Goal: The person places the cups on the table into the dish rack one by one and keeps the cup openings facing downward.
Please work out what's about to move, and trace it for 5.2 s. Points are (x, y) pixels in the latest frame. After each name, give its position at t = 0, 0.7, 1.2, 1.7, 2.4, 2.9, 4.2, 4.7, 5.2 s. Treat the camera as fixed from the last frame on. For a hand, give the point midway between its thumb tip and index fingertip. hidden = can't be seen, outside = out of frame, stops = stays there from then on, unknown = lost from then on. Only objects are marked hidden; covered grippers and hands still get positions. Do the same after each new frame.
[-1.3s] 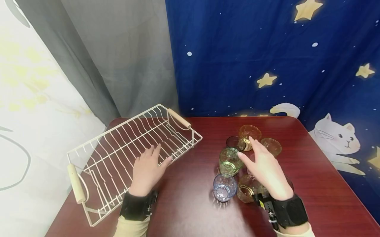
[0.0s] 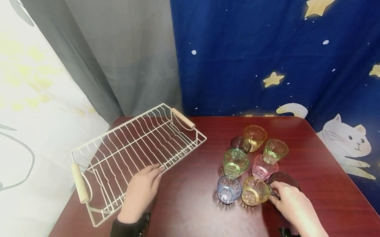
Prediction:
dark gray glass cup: (281, 186) (285, 186) (292, 170) (262, 162) (220, 166) (213, 167) (191, 159) (165, 153) (147, 146)
left hand: (165, 171) (166, 171) (167, 170) (172, 165) (207, 165) (203, 162) (187, 152) (163, 146) (146, 140)
right hand: (273, 194) (285, 189) (294, 174) (268, 166) (230, 172) (221, 176) (235, 178) (249, 190) (249, 196)

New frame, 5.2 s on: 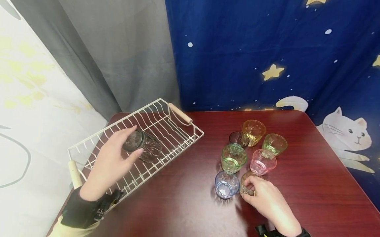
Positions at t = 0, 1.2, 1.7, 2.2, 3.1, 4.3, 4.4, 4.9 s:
dark gray glass cup: (142, 144) (104, 150) (102, 150) (102, 150) (101, 151) (98, 152) stops
yellow glass cup: (249, 184) (249, 184) (249, 184) (249, 184) (249, 184) (260, 171) (259, 167) (247, 158)
left hand: (141, 138) (106, 142) (103, 144) (104, 145) (103, 144) (114, 144) (118, 145) (144, 152)
right hand: (247, 192) (246, 192) (246, 193) (246, 193) (248, 192) (263, 176) (262, 173) (252, 165)

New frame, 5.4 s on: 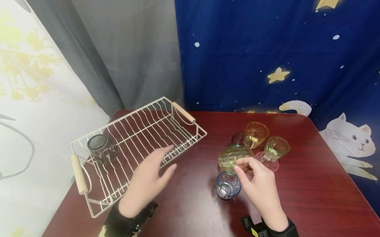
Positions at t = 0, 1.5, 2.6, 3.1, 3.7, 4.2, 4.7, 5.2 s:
yellow glass cup: (236, 159) (210, 164) (209, 161) (195, 155) (168, 137) (155, 128) (142, 124) (135, 125)
left hand: (178, 156) (205, 156) (201, 152) (189, 145) (165, 128) (152, 119) (139, 114) (133, 117)
right hand: (240, 166) (220, 171) (215, 171) (218, 171) (219, 185) (220, 190) stops

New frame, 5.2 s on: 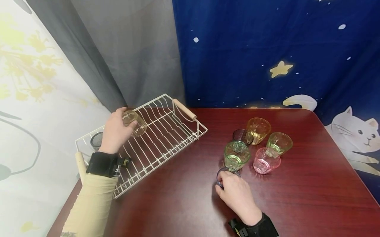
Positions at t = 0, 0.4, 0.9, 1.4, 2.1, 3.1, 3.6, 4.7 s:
yellow glass cup: (134, 122) (130, 125) (128, 130) (127, 132) (116, 133) stops
blue glass cup: (224, 178) (224, 178) (224, 178) (224, 178) (224, 176) (209, 159) (203, 159) (204, 160)
left hand: (133, 115) (130, 118) (131, 125) (129, 124) (133, 119) (192, 149) (203, 153) (198, 152)
right hand: (221, 186) (221, 185) (221, 185) (221, 186) (225, 187) (220, 167) (219, 168) (217, 173)

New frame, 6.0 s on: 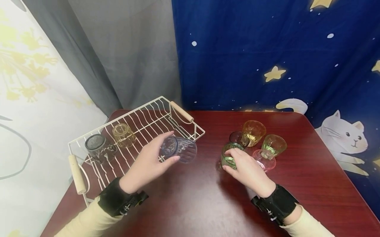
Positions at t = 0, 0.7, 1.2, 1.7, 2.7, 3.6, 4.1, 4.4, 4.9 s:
blue glass cup: (179, 149) (161, 127) (154, 125) (150, 124) (148, 124) (146, 122) stops
left hand: (180, 144) (163, 122) (157, 119) (151, 118) (149, 118) (147, 117) (148, 117) (147, 115) (162, 121)
right hand: (228, 161) (231, 168) (230, 167) (230, 168) (230, 167) (228, 168) stops

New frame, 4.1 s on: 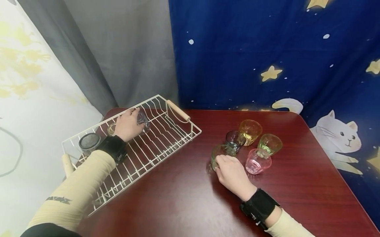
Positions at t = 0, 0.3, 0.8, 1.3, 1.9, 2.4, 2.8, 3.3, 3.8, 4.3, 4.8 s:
green glass cup: (222, 157) (222, 156) (224, 157) (221, 148) (209, 141) (205, 141) (205, 140) (192, 126) (168, 111) (160, 107) (157, 107)
left hand: (144, 116) (143, 114) (158, 120) (179, 134) (201, 143) (202, 142) (199, 137) (187, 120) (166, 103) (160, 99) (157, 100)
right hand: (221, 168) (221, 168) (223, 167) (228, 154) (222, 148) (217, 148) (217, 149) (227, 149) (250, 156) (253, 163) (252, 165)

